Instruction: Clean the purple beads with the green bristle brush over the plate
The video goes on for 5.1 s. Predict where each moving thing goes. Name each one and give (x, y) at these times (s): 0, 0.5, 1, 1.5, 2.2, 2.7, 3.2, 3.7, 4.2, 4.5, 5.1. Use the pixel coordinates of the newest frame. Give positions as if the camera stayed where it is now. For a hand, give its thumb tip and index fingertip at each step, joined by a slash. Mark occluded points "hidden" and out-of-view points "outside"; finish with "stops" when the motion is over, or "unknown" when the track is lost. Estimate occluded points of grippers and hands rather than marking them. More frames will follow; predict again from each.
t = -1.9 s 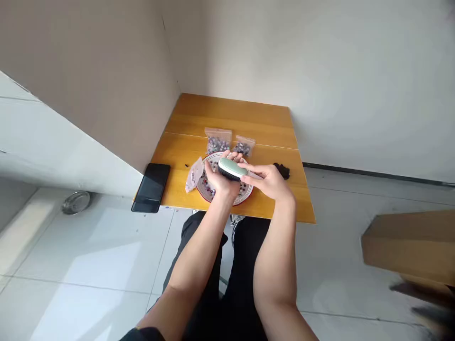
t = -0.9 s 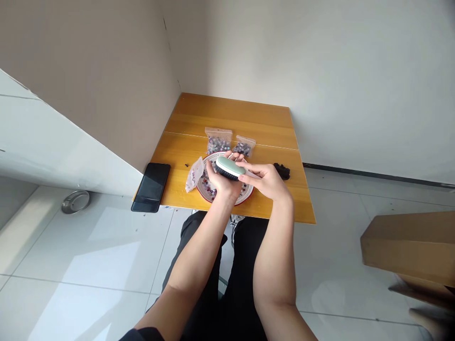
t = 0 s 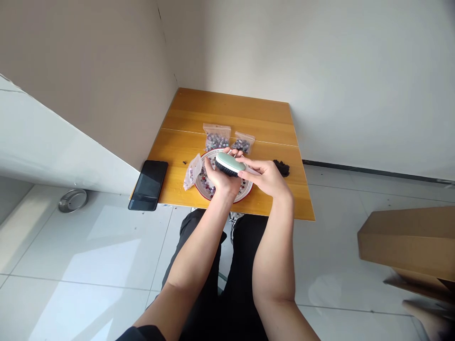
green and white bristle brush: (235, 166) (240, 166) (243, 167) (242, 169) (240, 162) (271, 157) (264, 156) stops
small black cloth: (282, 168) (282, 168) (282, 168) (282, 168) (282, 168) (282, 168) (282, 168) (287, 167) (261, 149) (228, 164) (224, 168)
right hand: (240, 174)/(235, 159) (242, 173)/(239, 158) (245, 174)/(241, 160) (244, 176)/(239, 162) (243, 170)/(241, 155) (268, 160)/(271, 152) (282, 167)/(276, 157) (280, 172)/(278, 164) (268, 159)/(267, 152) (235, 171)/(230, 165) (234, 170)/(224, 170)

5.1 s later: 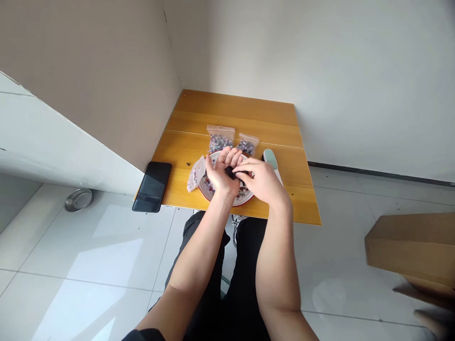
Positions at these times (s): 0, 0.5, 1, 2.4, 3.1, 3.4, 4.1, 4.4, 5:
right hand: (239, 173)/(229, 173) (238, 173)/(228, 173) (239, 168)/(233, 163) (238, 173)/(229, 172) (237, 171)/(228, 167) (238, 174)/(228, 173) (239, 170)/(231, 168) (239, 173)/(229, 169) (239, 168)/(231, 165)

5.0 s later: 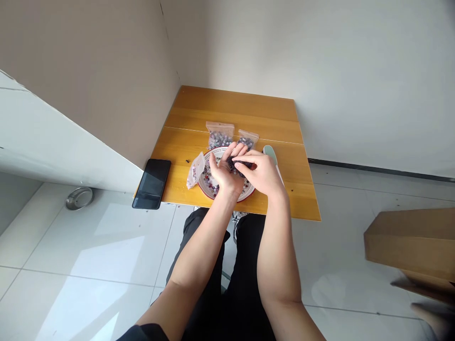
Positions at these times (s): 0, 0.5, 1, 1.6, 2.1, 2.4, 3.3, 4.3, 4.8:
small black cloth: (232, 163) (231, 164) (231, 164) (229, 169) (227, 167) (226, 171) (228, 169) (232, 158) (289, 160)
right hand: (238, 165)/(230, 161) (237, 165)/(229, 163) (236, 165)/(228, 164) (234, 170)/(225, 169) (233, 168)/(224, 168) (232, 172)/(223, 171) (233, 169)/(223, 167) (238, 160)/(232, 153) (284, 159)/(285, 155)

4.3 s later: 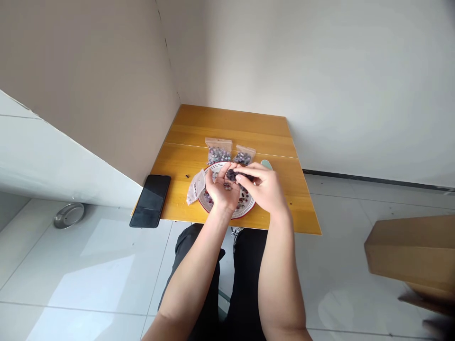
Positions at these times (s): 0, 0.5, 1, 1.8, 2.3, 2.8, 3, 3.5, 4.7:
small black cloth: (232, 175) (286, 174) (280, 180) stops
small handful of purple beads: (227, 187) (233, 189) (203, 173) (168, 175) (171, 176) (172, 178) (171, 177) hidden hidden
left hand: (210, 168)/(228, 165) (218, 168)/(237, 166) (186, 146)/(202, 140) (146, 147)/(171, 146) (148, 144)/(177, 146) (155, 142)/(183, 146) (158, 142)/(185, 146) (165, 143)/(192, 147) (230, 167)/(243, 169)
right hand: (238, 176)/(232, 170) (281, 173)/(281, 169) (232, 177)/(224, 170) (195, 187)/(189, 187) (196, 184)/(192, 190) (197, 184)/(193, 190) (197, 184)/(193, 190) (197, 185)/(194, 192) (229, 208)/(228, 201)

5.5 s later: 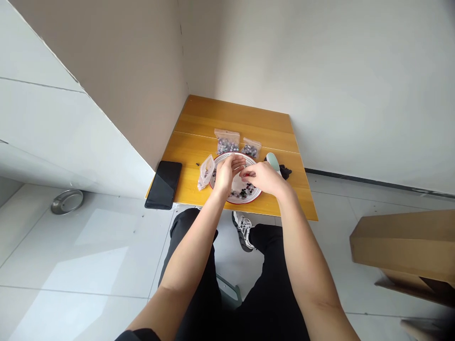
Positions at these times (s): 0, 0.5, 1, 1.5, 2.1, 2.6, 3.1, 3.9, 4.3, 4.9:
green and white bristle brush: (274, 163) (274, 163) (274, 163) (276, 161) (256, 163) (254, 163) (252, 166) (252, 166) (254, 167) (257, 167)
left hand: (233, 154)/(242, 158) (229, 152)/(249, 153) (222, 152)/(243, 150) (229, 154)/(241, 149) (215, 153)/(238, 143) (215, 157)/(239, 147) (213, 158)/(239, 148) (211, 157)/(238, 148) (218, 155)/(240, 148) (222, 155)/(241, 149)
right hand: (245, 178)/(239, 180) (238, 169)/(229, 167) (274, 161)/(272, 156) (269, 165)/(272, 156) (248, 175)/(243, 159) (249, 175)/(245, 158) (248, 178)/(243, 162) stops

